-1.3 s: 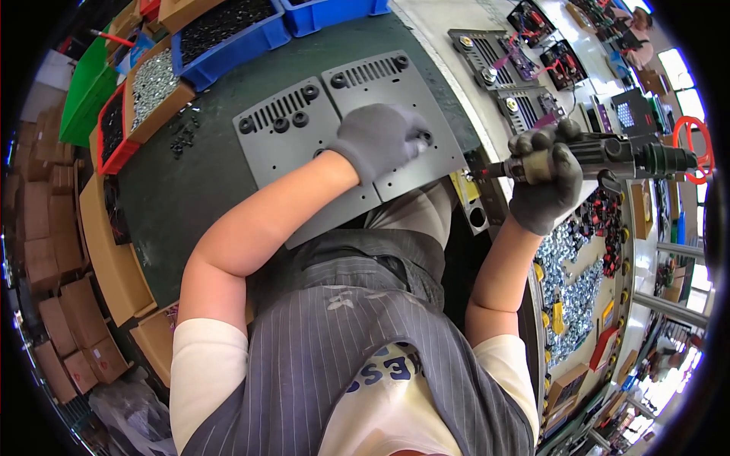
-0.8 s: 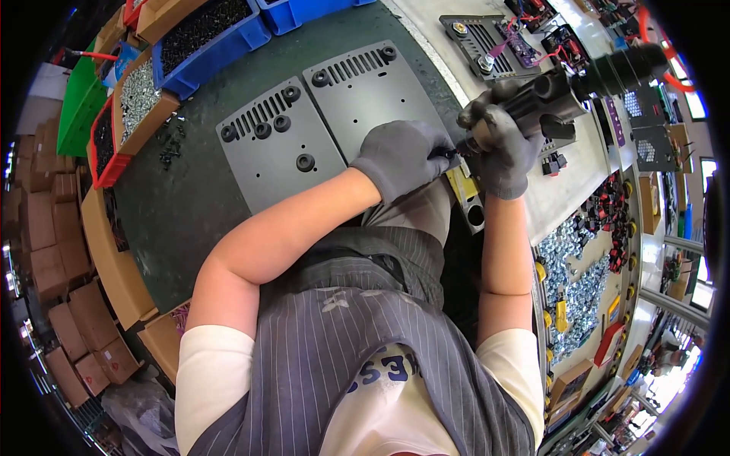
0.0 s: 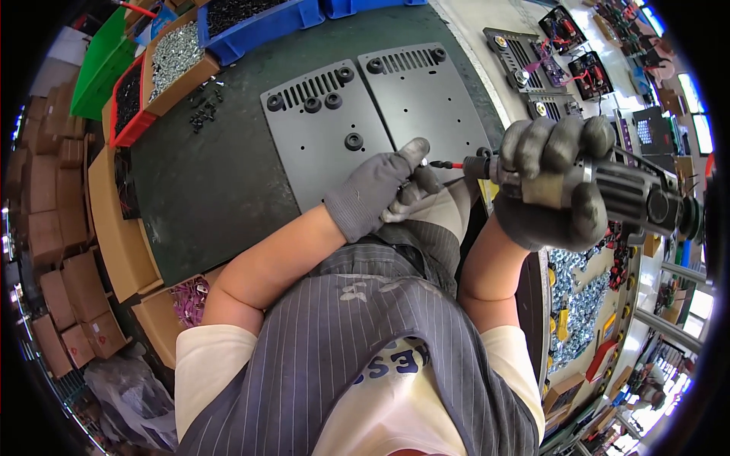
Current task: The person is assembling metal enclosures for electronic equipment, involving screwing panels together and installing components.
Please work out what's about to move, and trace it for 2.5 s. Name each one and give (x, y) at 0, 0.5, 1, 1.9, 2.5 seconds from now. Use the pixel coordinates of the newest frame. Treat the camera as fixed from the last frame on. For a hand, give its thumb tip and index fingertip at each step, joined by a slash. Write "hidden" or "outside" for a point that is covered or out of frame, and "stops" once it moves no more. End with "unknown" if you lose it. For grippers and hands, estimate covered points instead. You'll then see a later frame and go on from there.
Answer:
black pneumatic screwdriver: (599, 190) (580, 211) (578, 185) (516, 131) (557, 149)
gray vented metal panel: (424, 111) (424, 111) (424, 111) (418, 104) (408, 115)
round black rubber foot: (354, 141) (354, 141) (353, 142) (375, 161) (398, 182)
small screw: (424, 163) (412, 175) (428, 188) hidden hidden
left hand: (419, 137)/(432, 188) (418, 150)/(424, 198) (372, 151)/(365, 131) (429, 176)/(418, 152) (339, 118)/(360, 116)
right hand: (594, 214)/(605, 128) (574, 227)/(597, 149) (576, 192)/(580, 138) (439, 164)/(454, 114) (505, 158)/(517, 84)

